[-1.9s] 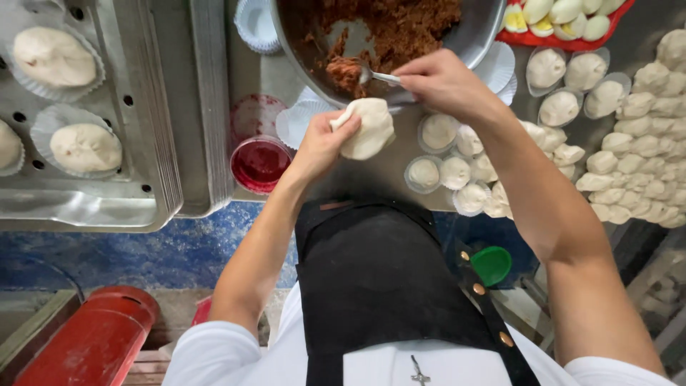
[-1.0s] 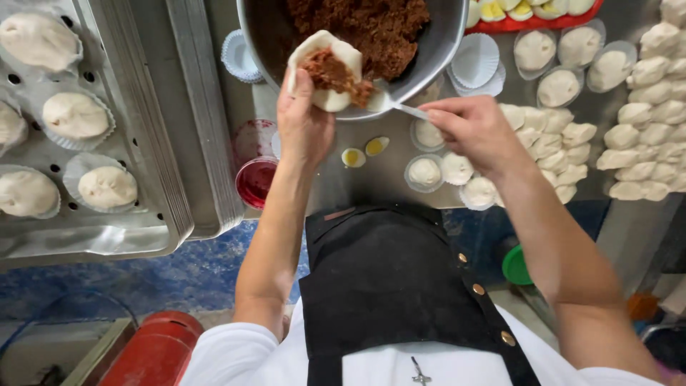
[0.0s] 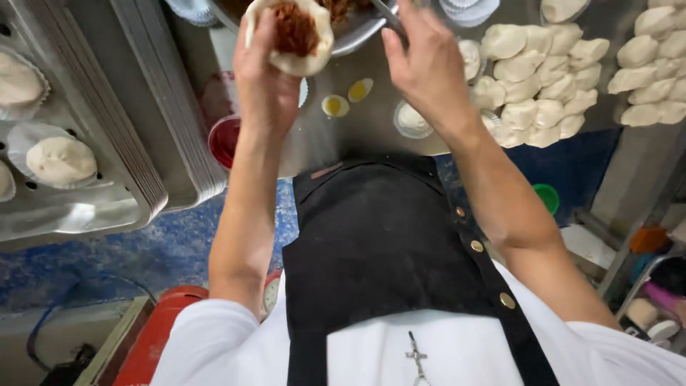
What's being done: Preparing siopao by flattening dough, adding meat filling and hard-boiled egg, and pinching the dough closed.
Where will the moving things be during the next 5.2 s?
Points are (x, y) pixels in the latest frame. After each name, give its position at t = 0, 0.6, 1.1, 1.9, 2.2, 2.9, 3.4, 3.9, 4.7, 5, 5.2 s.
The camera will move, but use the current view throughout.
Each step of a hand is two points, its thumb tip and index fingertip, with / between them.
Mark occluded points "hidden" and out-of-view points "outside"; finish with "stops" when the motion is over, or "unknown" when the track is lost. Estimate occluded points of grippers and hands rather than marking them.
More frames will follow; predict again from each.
white dough wrapper for a bun: (289, 35) (310, 122) (324, 114) (331, 149) (335, 114) (365, 146) (367, 146) (373, 149) (372, 118) (370, 110) (375, 108)
hard-boiled egg slice: (360, 90) (362, 98) (329, 122) (342, 141) (338, 115) (363, 152) hidden hidden hidden hidden hidden
left hand: (267, 28)/(274, 6) (300, 110)/(309, 99) (333, 125)/(325, 93) (351, 155)/(347, 109) (348, 136)/(326, 85) (374, 164)/(364, 121) (367, 153)/(379, 117) (373, 159)/(387, 122) (360, 122)/(364, 81) (347, 116)/(356, 80) (356, 118)/(361, 76)
right hand: (397, 37)/(395, 19) (359, 109)/(354, 89) (345, 144)/(339, 122) (337, 148)/(337, 148) (372, 150)/(379, 131) (398, 155)/(403, 119) (387, 149)/(390, 137) (382, 161)/(387, 148) (370, 136)/(378, 116) (372, 128)/(384, 111) (371, 126)/(380, 111)

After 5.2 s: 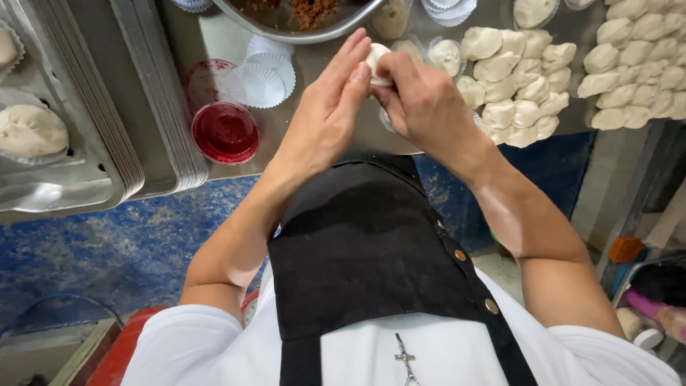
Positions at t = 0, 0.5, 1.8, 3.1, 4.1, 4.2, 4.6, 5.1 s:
white dough wrapper for a bun: (377, 64) (366, 71) (377, 74) outside (611, 24) stops
white dough wrapper for a bun: hidden hidden hidden hidden (613, 55) (561, 72) (481, 64) (430, 63)
white paper liner: hidden hidden hidden (463, 14) (602, 46) stops
left hand: (359, 69)/(364, 33) (339, 96)/(362, 38) (346, 43)/(386, 44) outside (588, 58)/(581, 50) (511, 12)/(520, 17) outside outside
right hand: (371, 87)/(382, 67) (388, 82)/(390, 62) (393, 78)/(403, 69) (491, 17)/outside (611, 63)/(630, 54) (581, 80)/(598, 65) outside (521, 26)/outside

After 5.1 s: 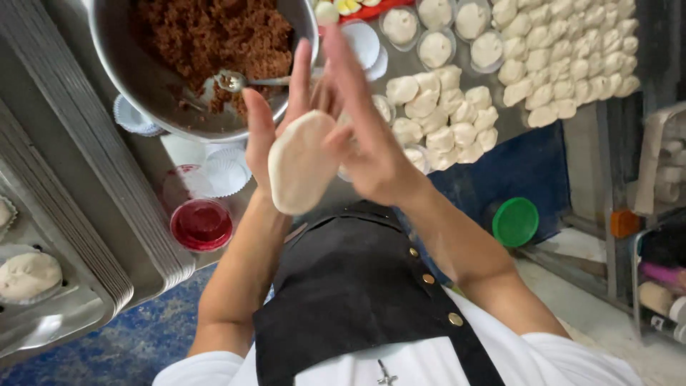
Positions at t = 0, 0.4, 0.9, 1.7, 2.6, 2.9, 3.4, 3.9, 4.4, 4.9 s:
metal spoon: (255, 81) (255, 81) (238, 75) (196, 70) (258, 93) (255, 114) (249, 99) (238, 117) (218, 114) (210, 108)
white dough wrapper for a bun: (302, 161) (304, 188) (267, 181) (254, 167) (252, 163) (251, 163) (192, 110) (205, 168) (201, 115) (209, 111)
left hand: (249, 96)/(308, 47) (314, 200)/(320, 184) (257, 178)/(271, 167) (242, 165)/(257, 152) (244, 161)/(257, 153) (237, 159)/(253, 152) (166, 118)/(186, 97) (179, 173)/(195, 151) (178, 125)/(191, 101) (188, 122)/(194, 95)
right hand: (333, 141)/(316, 61) (308, 153)/(306, 145) (261, 77)/(269, 77) (236, 76)/(221, 64) (287, 97)/(278, 92) (278, 107)/(269, 107) (298, 112)/(269, 97) (263, 112)/(259, 115) (268, 131)/(247, 117) (261, 118)/(233, 95)

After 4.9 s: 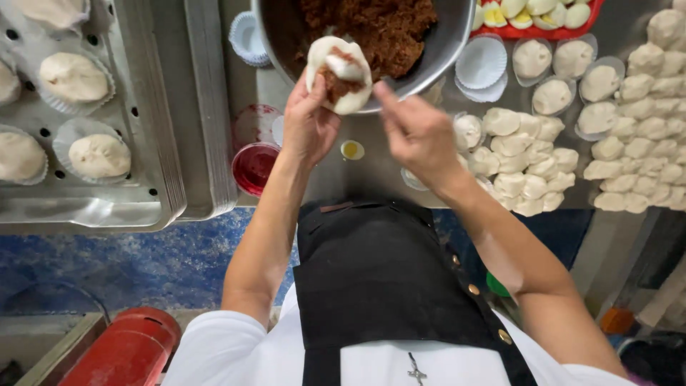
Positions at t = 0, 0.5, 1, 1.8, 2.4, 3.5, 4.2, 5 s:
metal spoon: (359, 75) (382, 76) (359, 95) (376, 95) (392, 76) (382, 86) (407, 80) (415, 68)
white dough wrapper for a bun: (339, 74) (311, 117) (326, 105) (328, 71) (340, 77) (342, 90) (344, 78) (352, 86)
left hand: (319, 77)/(330, 52) (294, 112)/(303, 95) (301, 102)/(316, 83) (329, 67)/(321, 53) (342, 78)/(332, 58) (343, 83)/(345, 68) (329, 74)/(341, 56) (336, 80)/(350, 61)
right hand: (395, 104)/(386, 73) (405, 86)/(398, 80) (389, 125)/(375, 110) (404, 132)/(401, 100) (410, 117)/(409, 86) (410, 126)/(406, 98) (426, 118)/(426, 93) (432, 115)/(431, 86)

